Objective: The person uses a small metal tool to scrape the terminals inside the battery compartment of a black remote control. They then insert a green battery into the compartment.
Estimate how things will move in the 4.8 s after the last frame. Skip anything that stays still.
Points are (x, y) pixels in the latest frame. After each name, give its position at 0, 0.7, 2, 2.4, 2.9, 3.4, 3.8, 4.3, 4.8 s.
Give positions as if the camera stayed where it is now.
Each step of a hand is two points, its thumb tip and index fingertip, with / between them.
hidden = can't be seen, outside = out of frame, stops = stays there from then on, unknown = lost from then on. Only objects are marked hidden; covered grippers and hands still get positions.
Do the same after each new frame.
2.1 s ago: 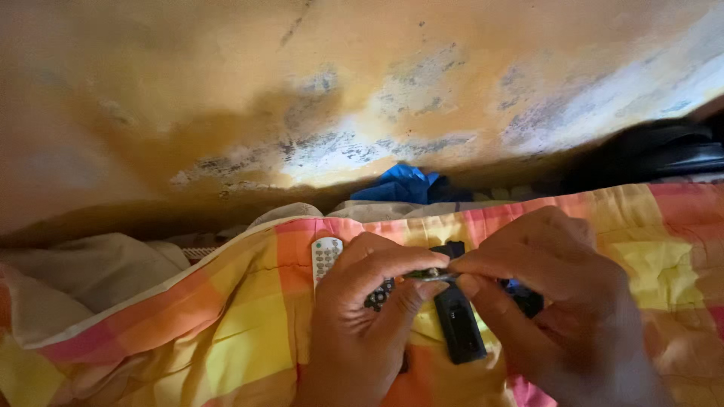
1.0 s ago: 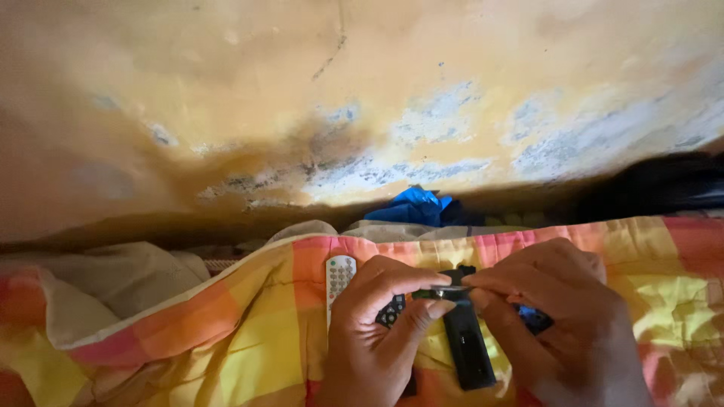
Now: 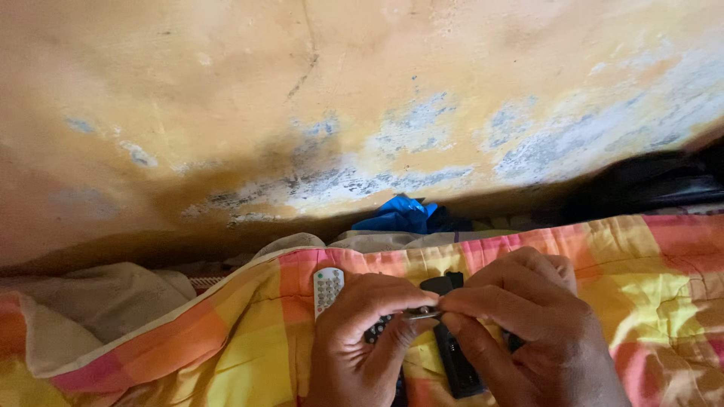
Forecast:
green battery: (422, 311) (426, 313) (436, 316) (435, 316) (435, 312) stops
small metal tool with orange handle: (430, 315) (436, 312) (446, 322) (448, 309) (450, 308) (449, 306) (447, 316) stops
left hand: (424, 310)/(426, 296) (431, 315)/(425, 298) (434, 319)/(440, 303) (430, 317)/(441, 301) (422, 310)/(442, 297) (422, 311)/(443, 299) (423, 313)/(441, 303) (421, 310)/(437, 299) (425, 317)/(433, 304)
right hand: (447, 319)/(451, 306) (455, 319)/(456, 303) (462, 328)/(465, 308) (473, 319)/(472, 302) (472, 315)/(472, 299) (469, 313)/(471, 297) (466, 321)/(467, 305) (462, 319)/(463, 302) (457, 319)/(455, 305)

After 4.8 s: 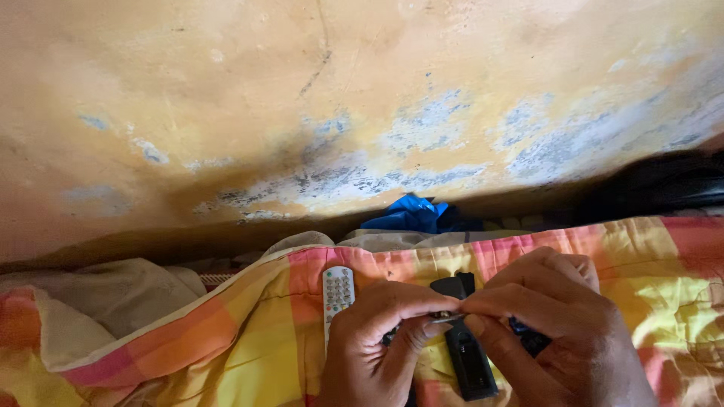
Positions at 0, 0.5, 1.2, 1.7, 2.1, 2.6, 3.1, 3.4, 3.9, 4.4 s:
green battery: (442, 314) (430, 312) (425, 312) (430, 317) (430, 317) (432, 317) (419, 314) (419, 312) (432, 316) (415, 287)
small metal tool with orange handle: (454, 318) (451, 315) (434, 324) (432, 324) (439, 320) (442, 321) (441, 322) (443, 318) (442, 318) (468, 345)
left hand: (437, 319)/(445, 306) (441, 319)/(431, 301) (436, 318)/(425, 303) (432, 316)/(427, 306) (430, 316)/(426, 306) (436, 318)/(426, 308) (450, 319)/(416, 306) (445, 318)/(414, 306) (440, 318)/(428, 306) (416, 294)/(403, 267)
right hand: (470, 322)/(468, 307) (466, 322)/(467, 304) (466, 324)/(469, 307) (468, 327)/(470, 309) (468, 319)/(467, 300) (472, 322)/(473, 306) (472, 325)/(475, 309) (478, 319)/(483, 306) (475, 321)/(478, 305) (457, 290)/(461, 288)

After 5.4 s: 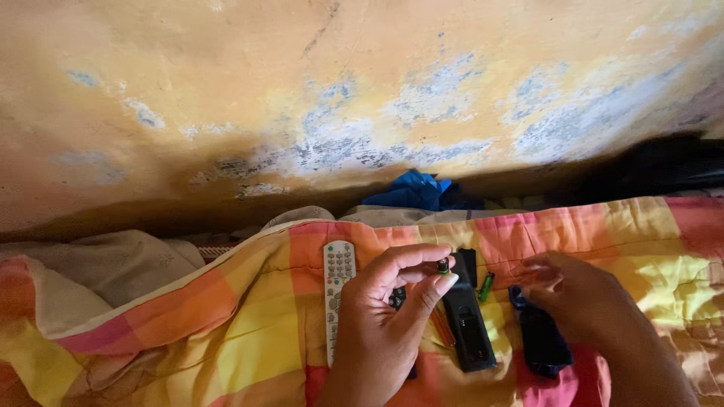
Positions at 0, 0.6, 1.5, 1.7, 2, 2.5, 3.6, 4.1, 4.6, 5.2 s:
green battery: (442, 267) (453, 273) hidden hidden hidden hidden hidden hidden hidden (424, 259)
dark cloth: (541, 336) (498, 267) (452, 285) (446, 285) (446, 286) (442, 285) (436, 292) (437, 292) (436, 294) (446, 300)
left hand: (450, 280)/(445, 255) (457, 290)/(455, 263) (441, 280)/(442, 266) (435, 275)/(438, 262) (439, 275)/(437, 262) (431, 271)/(428, 261) (425, 276)/(424, 260) (423, 274)/(422, 261) (421, 272)/(425, 259) (410, 263)/(404, 255)
right hand: (522, 288)/(530, 268) (514, 249)/(518, 238) (472, 280)/(465, 252) (463, 280)/(459, 250) (464, 285)/(457, 252) (463, 281)/(454, 252) (458, 279)/(450, 250) (457, 275)/(449, 246) (455, 282)/(447, 253) (455, 262)/(450, 246)

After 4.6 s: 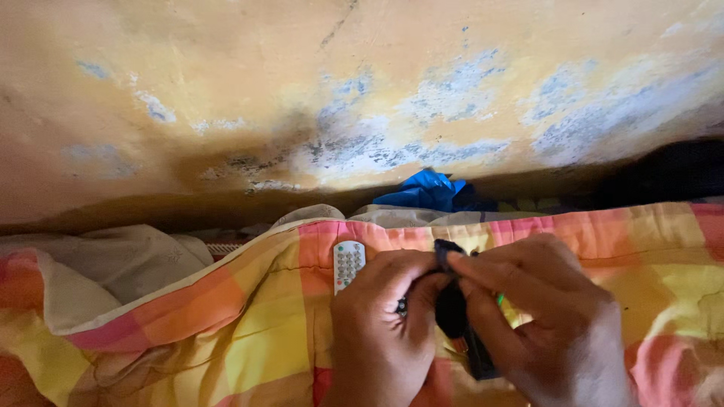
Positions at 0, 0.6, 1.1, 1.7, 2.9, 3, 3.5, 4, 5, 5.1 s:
green battery: hidden (438, 260) (453, 275) (459, 286) (448, 270) (445, 271) (435, 263) (446, 270) (461, 281) (450, 279)
dark cloth: (451, 296) (460, 302) (480, 321) (482, 319) (458, 304) (452, 294) (448, 295) (451, 307) (487, 300) (469, 300)
left hand: (436, 273)/(441, 260) (423, 263)/(417, 255) (443, 280)/(443, 270) (462, 291)/(455, 274) (440, 277)/(438, 263) (432, 271)/(435, 259) (427, 271)/(429, 257) (438, 277)/(437, 263) (451, 280)/(450, 270) (444, 279)/(440, 268)
right hand: (470, 285)/(463, 255) (469, 263)/(464, 247) (475, 271)/(465, 263) (482, 257)/(476, 249) (470, 278)/(466, 249) (465, 279)/(463, 250) (463, 282)/(459, 254) (467, 278)/(459, 249) (509, 287)/(503, 261) (485, 301)/(481, 274)

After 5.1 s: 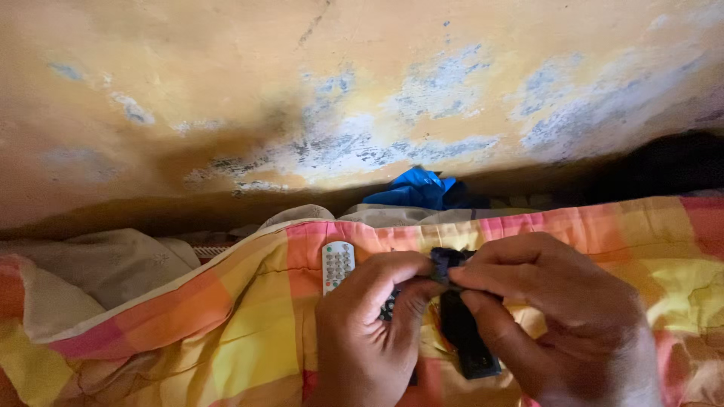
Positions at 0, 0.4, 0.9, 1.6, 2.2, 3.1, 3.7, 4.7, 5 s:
green battery: (437, 279) (437, 275) (454, 287) (447, 286) (446, 286) (446, 280) (433, 275) (426, 271) (427, 271)
dark cloth: (456, 300) (455, 304) (457, 329) (478, 323) (477, 319) (475, 300) (463, 301) stops
left hand: (431, 279)/(426, 268) (426, 279)/(425, 266) (447, 290)/(449, 273) (438, 287)/(437, 274) (433, 290)/(433, 274) (435, 288)/(435, 274) (429, 285)/(431, 268) (424, 278)/(421, 264) (426, 277)/(423, 264)
right hand: (472, 300)/(468, 273) (466, 296)/(461, 272) (487, 302)/(473, 252) (481, 287)/(477, 264) (477, 295)/(477, 265) (484, 290)/(488, 258) (473, 280)/(474, 259) (464, 286)/(468, 263) (465, 281)/(470, 259)

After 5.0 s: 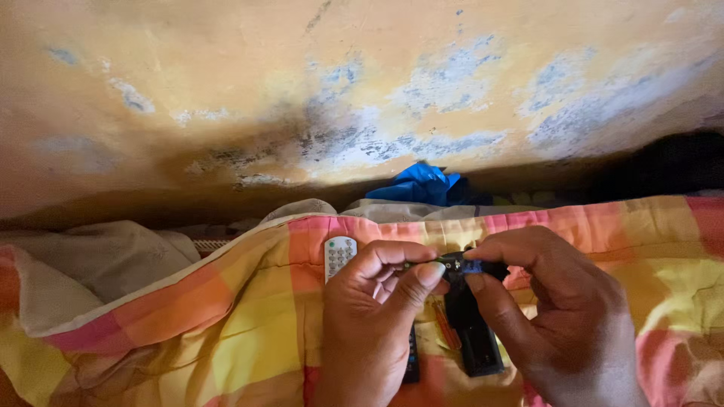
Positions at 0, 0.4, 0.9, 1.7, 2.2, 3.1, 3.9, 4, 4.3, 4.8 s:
green battery: (434, 266) (443, 265) (456, 276) (469, 269) (475, 271) (511, 239) (497, 236) (498, 237) (468, 260) (460, 261)
dark cloth: (468, 296) (477, 297) (479, 305) (532, 338) (522, 349) (545, 334) (525, 338) (526, 334) (516, 325) (511, 303)
black remote with open battery compartment: (478, 344) (478, 344) (478, 344) (478, 344) (482, 317) (502, 278) (452, 220) (453, 220) (459, 226) (458, 223)
left hand: (433, 272)/(430, 258) (442, 275)/(441, 261) (453, 281)/(456, 266) (457, 278)/(459, 266) (486, 363)/(450, 257) (468, 286)/(474, 256) (403, 242)/(438, 228) (404, 240)/(442, 231) (409, 245)/(447, 232) (412, 250)/(448, 238)
right hand: (474, 276)/(479, 254) (487, 282)/(489, 255) (503, 272)/(501, 243) (487, 276)/(479, 261) (487, 262)/(485, 276) (539, 231)/(516, 240) (526, 234)/(531, 221) (523, 234)/(536, 224) (484, 255)/(494, 235) (465, 265)/(472, 234)

